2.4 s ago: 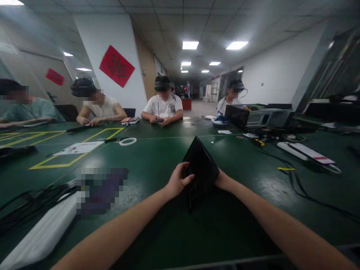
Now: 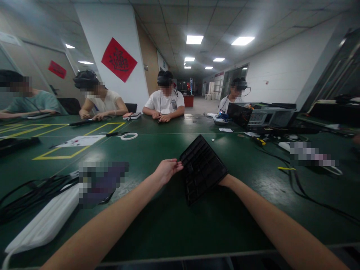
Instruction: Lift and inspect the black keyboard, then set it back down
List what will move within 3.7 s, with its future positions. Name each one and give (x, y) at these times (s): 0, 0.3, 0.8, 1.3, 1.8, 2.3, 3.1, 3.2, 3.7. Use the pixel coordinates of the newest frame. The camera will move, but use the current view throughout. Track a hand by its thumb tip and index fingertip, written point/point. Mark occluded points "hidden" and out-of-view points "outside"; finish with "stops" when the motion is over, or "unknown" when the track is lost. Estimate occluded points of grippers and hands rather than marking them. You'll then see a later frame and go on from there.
left hand: (178, 164)/(178, 160) (187, 161)/(186, 165) (187, 170)/(190, 173) (187, 168)/(191, 170) (187, 169)/(188, 172) (191, 165)/(188, 168) (183, 162)/(184, 160) (178, 157)/(179, 156) (149, 147)/(148, 147)

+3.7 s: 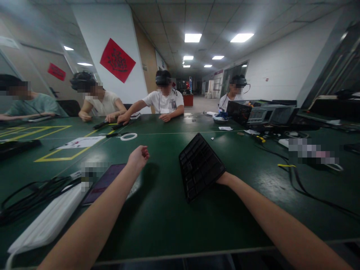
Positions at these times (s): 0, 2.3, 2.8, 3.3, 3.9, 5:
black keyboard: (201, 167) hidden (112, 152) (111, 151) (170, 143) (198, 170)
black computer mouse: hidden (239, 154) (237, 153) (238, 154) (201, 156) hidden
right hand: (198, 171)/(192, 159) (236, 155)/(240, 149) (240, 150)/(244, 148) (237, 155)/(238, 150) (200, 162)/(198, 150) (197, 175)/(189, 165)

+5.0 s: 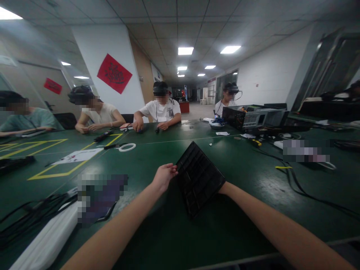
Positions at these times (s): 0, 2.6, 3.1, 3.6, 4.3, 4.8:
black keyboard: (199, 178) (200, 178) (200, 178) (200, 178) (197, 174) (146, 170)
left hand: (174, 169)/(174, 165) (186, 179)/(188, 178) (186, 180)/(189, 181) (182, 170)/(182, 171) (188, 177)/(185, 169) unknown

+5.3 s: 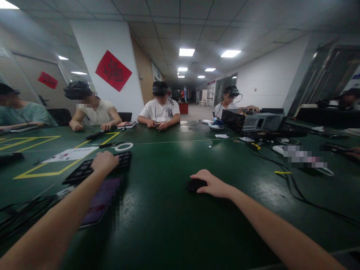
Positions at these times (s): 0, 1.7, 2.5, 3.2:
black keyboard: (101, 168) (101, 168) (104, 166) (193, 162)
black computer mouse: (196, 185) (247, 162) (247, 161) (207, 171)
left hand: (128, 154)/(120, 159) (94, 175)/(93, 178) (118, 163)/(105, 166) (189, 167)/(187, 161)
right hand: (199, 191)/(191, 176) (245, 161)/(251, 157) (246, 163)/(248, 159) (202, 176)/(197, 166)

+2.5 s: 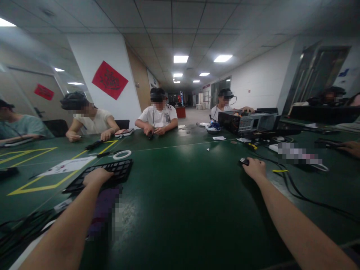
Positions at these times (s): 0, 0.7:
black keyboard: (103, 175) (192, 167)
black computer mouse: (245, 162) (206, 175)
left hand: (117, 172)/(104, 176) (188, 172)/(186, 166)
right hand: (244, 164)/(247, 160) (201, 180)/(196, 170)

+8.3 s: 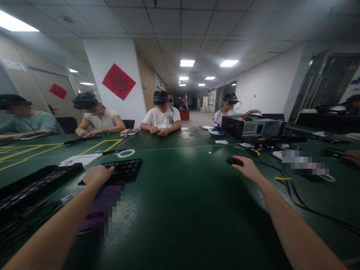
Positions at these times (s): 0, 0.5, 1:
black keyboard: (115, 172) (123, 166) (132, 160)
black computer mouse: (235, 162) (249, 168) (240, 164)
right hand: (233, 165)/(232, 157) (247, 165)/(253, 161) (239, 166)/(240, 161)

